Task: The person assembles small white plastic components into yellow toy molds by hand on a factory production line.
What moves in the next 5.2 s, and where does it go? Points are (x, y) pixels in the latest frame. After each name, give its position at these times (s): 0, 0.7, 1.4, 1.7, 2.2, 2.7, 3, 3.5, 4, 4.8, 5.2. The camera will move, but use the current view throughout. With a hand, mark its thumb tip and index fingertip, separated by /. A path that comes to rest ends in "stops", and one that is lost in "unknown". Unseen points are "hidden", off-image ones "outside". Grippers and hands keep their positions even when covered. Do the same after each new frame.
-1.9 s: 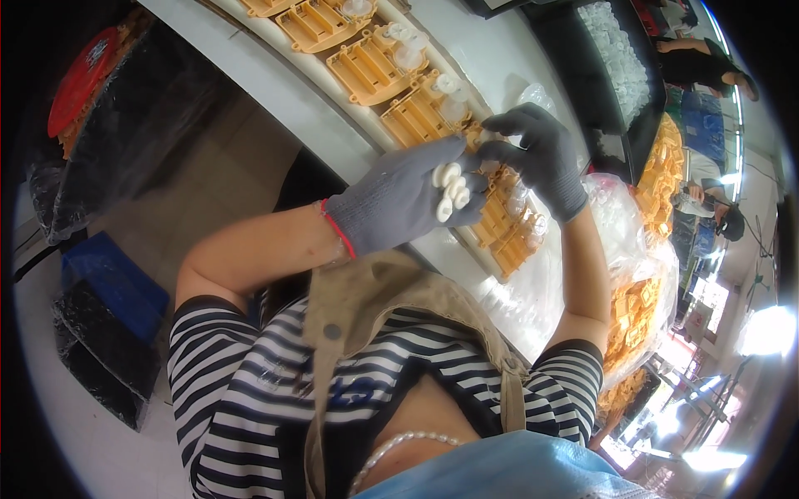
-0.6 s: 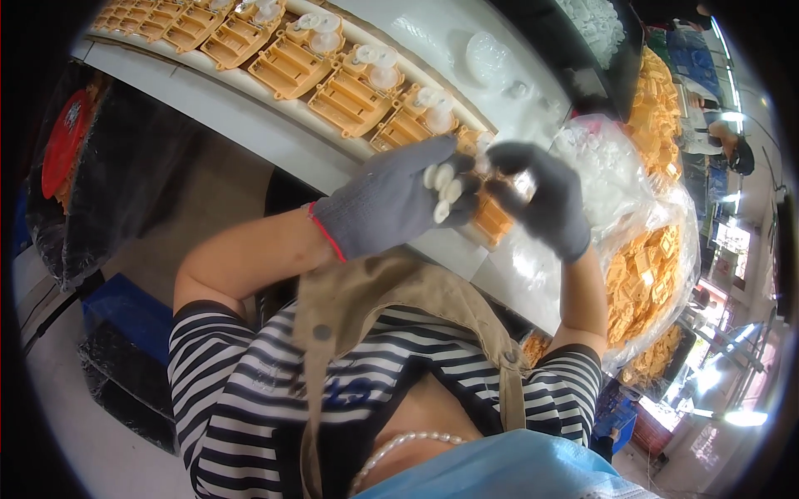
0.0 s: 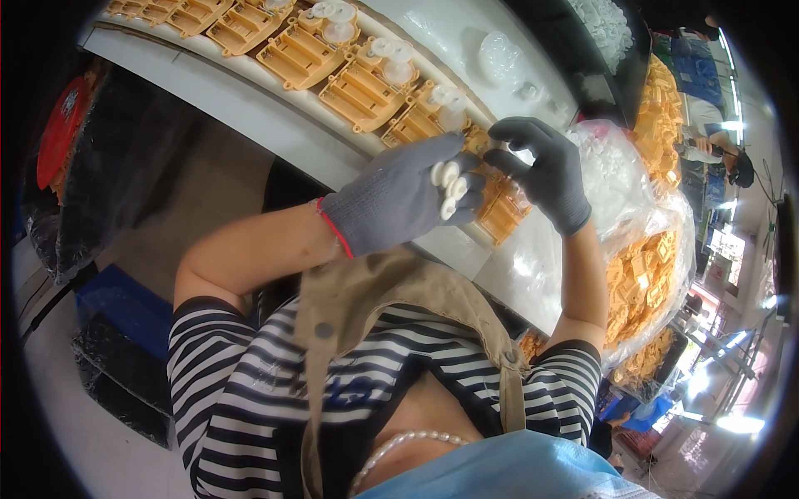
handful of small white gears: (449, 187) (462, 176) (482, 202) (478, 204) (477, 205) (486, 94) hidden hidden hidden hidden hidden
yellow plastic toy cover: hidden hidden hidden hidden hidden hidden hidden hidden hidden (603, 278) (497, 278)
left hand: (452, 161)/(473, 166) (473, 175)/(492, 157) (500, 210)/(508, 198) (487, 179)/(497, 190) (486, 185)/(492, 192) (512, 130)/(522, 99) unknown
right hand: (495, 155)/(497, 131) (480, 224)/(467, 207) (514, 237)/(520, 227) (529, 192)/(535, 173) (523, 190)/(530, 174) (557, 212)/(552, 212) (562, 273)/(554, 270) (549, 284)/(547, 282) (598, 284)/(599, 279) (605, 286)/(624, 273) (505, 291)/(516, 265)

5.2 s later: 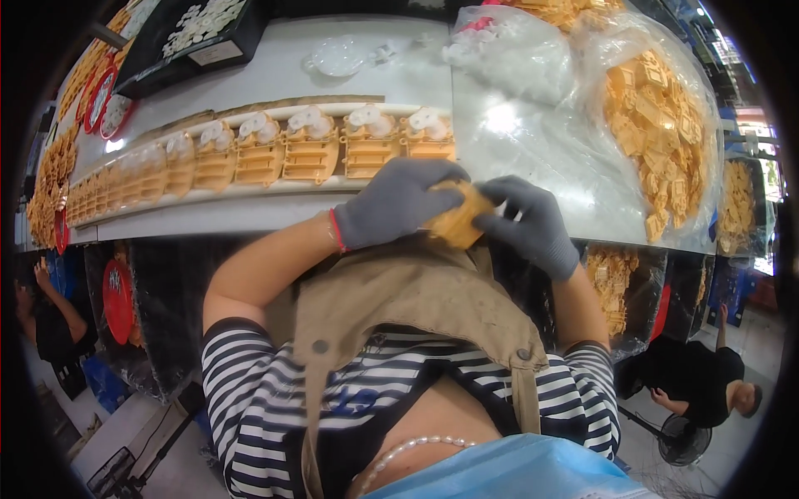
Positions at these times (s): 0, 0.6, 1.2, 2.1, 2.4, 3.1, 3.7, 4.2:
yellow toy housing with white gears: (429, 137) (432, 152) (434, 166) (481, 180) (452, 155) (503, 172) (522, 153) (517, 146)
yellow plastic toy cover: (458, 213) (434, 147) (435, 139) (481, 174) (454, 147) (506, 168) (524, 148) (517, 141)
left hand: (458, 191)/(463, 170) (415, 178)/(413, 120) (426, 165)/(432, 117) (480, 196)/(491, 148) (435, 145)/(421, 95) (517, 149)/(507, 144) (516, 133)/(520, 100) (339, 167)/(327, 143)
right hand: (480, 220)/(479, 190) (455, 152)/(456, 135) (429, 154)/(439, 119) (533, 133)/(491, 142) (490, 171)/(482, 124) (523, 178)/(520, 159) (622, 92)/(628, 97) (435, 150)/(425, 136)

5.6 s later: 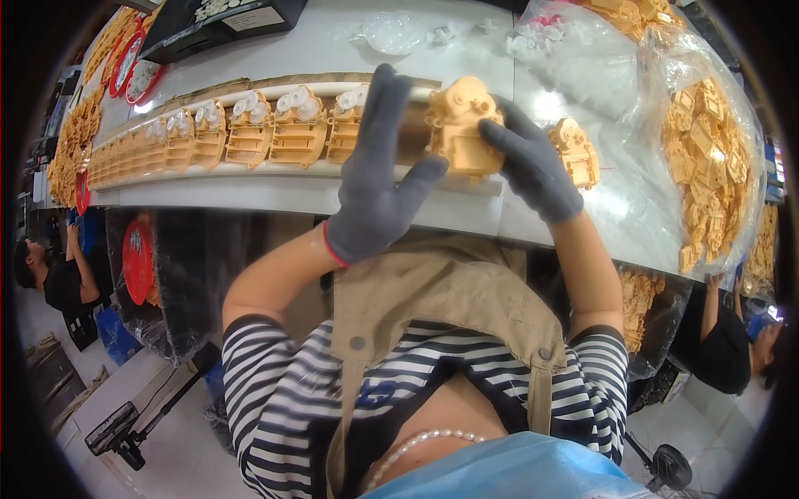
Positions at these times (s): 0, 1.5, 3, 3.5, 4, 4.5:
yellow toy housing with white gears: (462, 137) (488, 146) (508, 173) (511, 201) (531, 199) (589, 157)
yellow plastic toy cover: (466, 126) (488, 138) (508, 168) (511, 195) (532, 192) (591, 150)
left hand: (448, 163)/(428, 98) (489, 130)/(485, 110) (513, 195)/(506, 131) (501, 203)/(510, 160) (530, 217)/(537, 140) (598, 194)/(630, 137)
right hand: (485, 118)/(471, 102) (496, 180)/(521, 118) (602, 154)/(528, 138) (502, 228)/(536, 167) (531, 216)/(567, 184) (602, 150)/(600, 140)

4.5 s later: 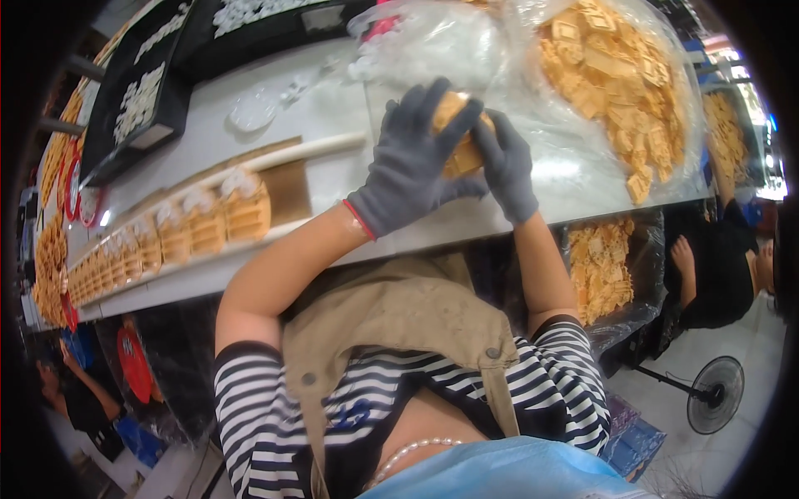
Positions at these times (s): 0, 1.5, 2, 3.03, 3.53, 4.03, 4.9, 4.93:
yellow toy housing with white gears: (459, 140) (439, 121) stops
yellow toy housing with white gears: (246, 206) (246, 206) (246, 206) (288, 207) (358, 218) (329, 209) (358, 221) (363, 213)
yellow plastic toy cover: (459, 132) (432, 115) stops
yellow plastic toy cover: hidden (319, 158) (263, 202) (285, 201) (357, 214) (326, 204) (356, 216) (361, 208)
left hand: (479, 172)/(478, 100) (334, 196)/(317, 166) (239, 229)/(222, 199) (272, 207)/(268, 171) (374, 237)/(345, 178) (328, 227)/(301, 165) (367, 235)/(362, 201) (368, 220)/(364, 189)
right hand: (471, 127)/(473, 116) (346, 180)/(326, 140) (273, 202)/(283, 178) (294, 210)/(294, 163) (375, 147)/(364, 169) (491, 91)/(392, 91) (365, 237)/(371, 200) (370, 228)/(377, 191)

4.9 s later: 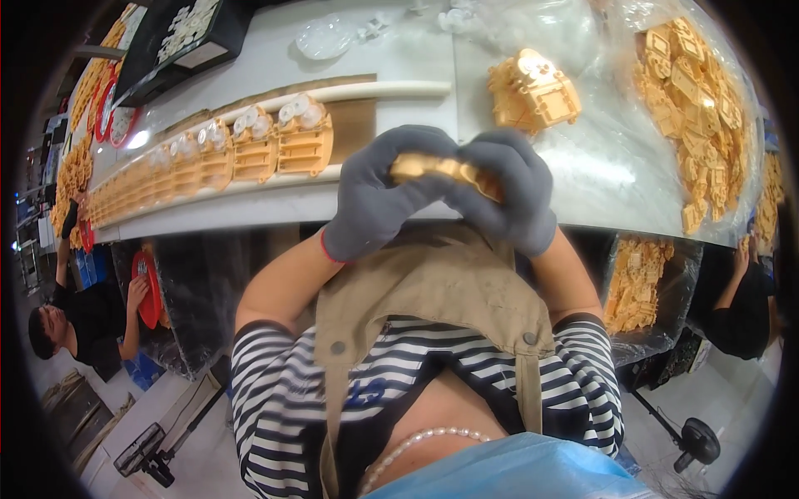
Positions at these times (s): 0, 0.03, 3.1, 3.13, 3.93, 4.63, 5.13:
yellow toy housing with white gears: (303, 136) (303, 136) (303, 136) (303, 136) (303, 136) (459, 132) (471, 148)
yellow toy housing with white gears: (255, 146) (255, 146) (383, 126) (383, 127) (377, 123) stops
yellow toy housing with white gears: (215, 156) (215, 156) (320, 123) (319, 124) (315, 118) (320, 132) (320, 132)
yellow toy housing with white gears: (184, 166) (184, 166) (259, 142) stops
yellow plastic toy cover: hidden hidden (670, 101) (666, 98) (450, 127) (485, 124) (500, 144)
left hand: (454, 192)/(457, 154) (457, 176)/(457, 143) (382, 153)/(323, 100) (385, 152)/(328, 99) (400, 160)/(382, 116) (480, 149)/(456, 93) (509, 180)/(502, 111)
right hand: (446, 193)/(468, 155) (453, 185)/(473, 147) (674, 108)/(680, 107) (671, 107)/(674, 105) (469, 118)/(483, 115) (497, 128)/(501, 93) (549, 101)/(516, 110)

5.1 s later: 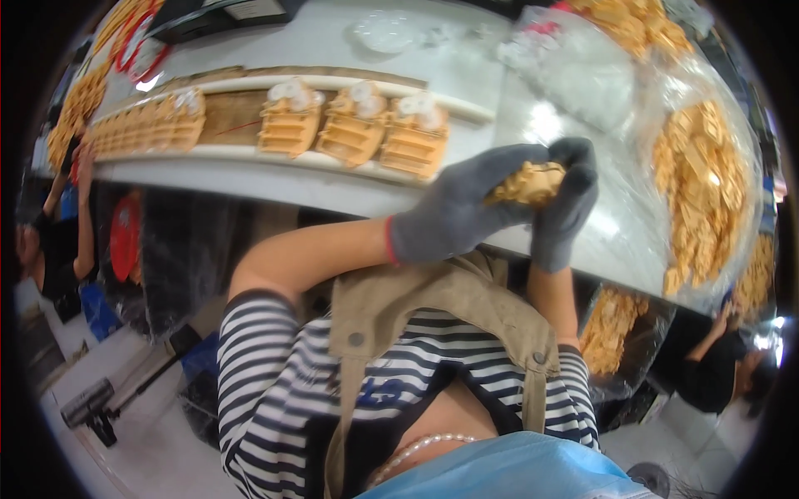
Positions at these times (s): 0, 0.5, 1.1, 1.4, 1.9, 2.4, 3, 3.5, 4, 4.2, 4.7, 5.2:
yellow toy housing with white gears: (528, 187) (508, 185) (511, 194) (509, 183) (478, 161) (491, 193) (531, 187) (543, 169) (548, 133) stops
yellow toy housing with white gears: (415, 136) (415, 136) (415, 136) (415, 136) (415, 136) (415, 136) (415, 136) (415, 136) (415, 136) (415, 136) (415, 136) (436, 143)
yellow plastic toy cover: (528, 181) (508, 179) (511, 188) (510, 178) (479, 155) (492, 187) (533, 181) (546, 165) (549, 128) stops
yellow plastic toy cover: hidden hidden hidden hidden hidden hidden hidden hidden (676, 176) (574, 153) (433, 142) (439, 133)
left hand: (528, 216)/(538, 152) (511, 212)/(519, 152) (510, 221)/(515, 160) (518, 201)/(525, 147) (467, 167)/(468, 104) (476, 192)/(485, 156) (534, 199)/(530, 143) (551, 158)/(535, 116) (450, 206)/(466, 172) (416, 196)/(423, 173) (399, 169)/(391, 116) (435, 151)/(415, 95)
right hand: (586, 156)/(547, 153) (584, 140)/(529, 152) (598, 158)/(528, 160) (586, 128)/(527, 153) (583, 152)/(518, 109) (478, 222)/(507, 168) (563, 191)/(554, 166) (665, 165)/(668, 169) (682, 180)/(676, 187) (598, 156)/(584, 150) (461, 139)/(471, 122) (458, 136)/(463, 114)

